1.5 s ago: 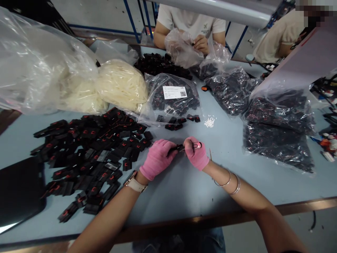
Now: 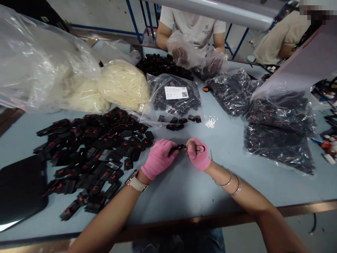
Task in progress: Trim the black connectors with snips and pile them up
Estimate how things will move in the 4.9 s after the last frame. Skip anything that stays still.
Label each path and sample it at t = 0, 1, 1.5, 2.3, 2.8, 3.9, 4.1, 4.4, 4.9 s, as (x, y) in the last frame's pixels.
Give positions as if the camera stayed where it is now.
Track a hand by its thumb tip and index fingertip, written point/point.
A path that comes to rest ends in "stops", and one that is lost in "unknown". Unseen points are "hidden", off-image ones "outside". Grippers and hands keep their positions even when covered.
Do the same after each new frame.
small metal snips: (195, 148) (193, 149) (193, 149) (193, 149) (192, 149) (210, 136) (199, 135) (183, 131) (185, 136)
black plastic connector: (179, 127) (179, 127) (179, 127) (179, 127) (179, 127) (179, 127) (179, 127) (180, 128) (178, 144)
right hand: (187, 144)/(188, 148) (185, 145)/(187, 150) (184, 147)/(189, 151) (183, 149)/(189, 152) (183, 149)/(188, 153) (205, 130)/(201, 140) (192, 132)/(189, 133) (176, 134)/(180, 122) (185, 140)/(179, 139)

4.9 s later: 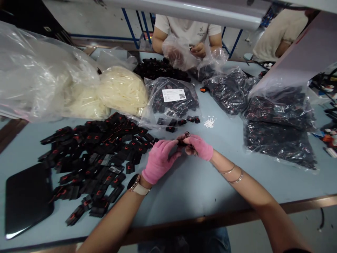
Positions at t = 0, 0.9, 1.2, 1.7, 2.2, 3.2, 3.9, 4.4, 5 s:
small metal snips: (184, 137) (220, 119) (214, 122) (220, 122) (212, 127) (189, 145) (187, 146) (192, 139) (189, 144)
black plastic connector: (178, 145) (178, 151) (178, 151) (178, 152) (178, 152) (174, 150) (175, 153) (175, 149) (174, 150)
left hand: (181, 152)/(179, 143) (178, 153)/(180, 150) (178, 153)/(180, 150) (178, 153)/(179, 150) (178, 153)/(179, 150) (177, 151)/(176, 148) (179, 152)/(179, 151) (177, 151)/(176, 148) (177, 151)/(176, 148)
right hand: (184, 140)/(178, 141) (213, 122)/(214, 124) (209, 126)/(210, 127) (214, 127)/(215, 128) (211, 132)/(211, 132) (182, 148)/(185, 151) (182, 149)/(185, 151) (185, 142)/(183, 144) (182, 149)/(177, 140)

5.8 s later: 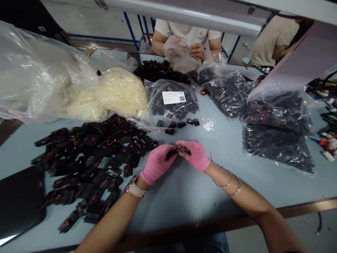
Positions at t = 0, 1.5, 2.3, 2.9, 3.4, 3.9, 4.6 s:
small metal snips: (185, 150) (185, 151) (186, 155) (198, 145) (192, 146) stops
right hand: (179, 151)/(173, 145) (183, 152)/(177, 143) (183, 153)/(176, 147) (194, 141)/(186, 139) (189, 140)/(187, 147) (185, 144)/(185, 150) (184, 142)/(185, 148)

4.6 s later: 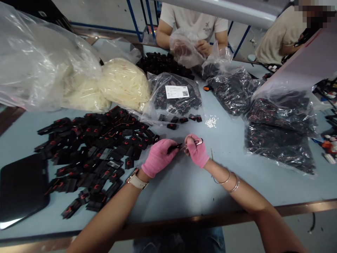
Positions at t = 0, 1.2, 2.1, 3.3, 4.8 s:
small metal snips: (193, 143) (194, 144) (195, 144) (193, 143) (199, 123)
right hand: (186, 138)/(186, 144) (188, 138)/(187, 143) (189, 137)/(188, 143) (187, 138)/(188, 144) (198, 125)/(198, 115)

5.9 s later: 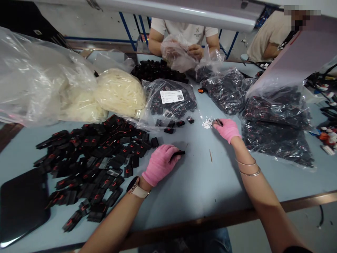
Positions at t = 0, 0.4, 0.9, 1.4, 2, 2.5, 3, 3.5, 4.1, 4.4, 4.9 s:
small metal snips: (218, 122) (215, 125) (212, 127) (193, 140) (189, 146) (187, 151) (185, 152) (183, 155) (183, 154) (184, 153) (188, 151)
right hand: (214, 124)/(215, 127) (210, 128)/(212, 129) (206, 130)/(207, 133) (185, 145)/(184, 145) (180, 148)/(179, 148) (181, 152)/(177, 151) (182, 153)/(178, 152) (180, 154)/(179, 154) (181, 153)/(176, 150) stops

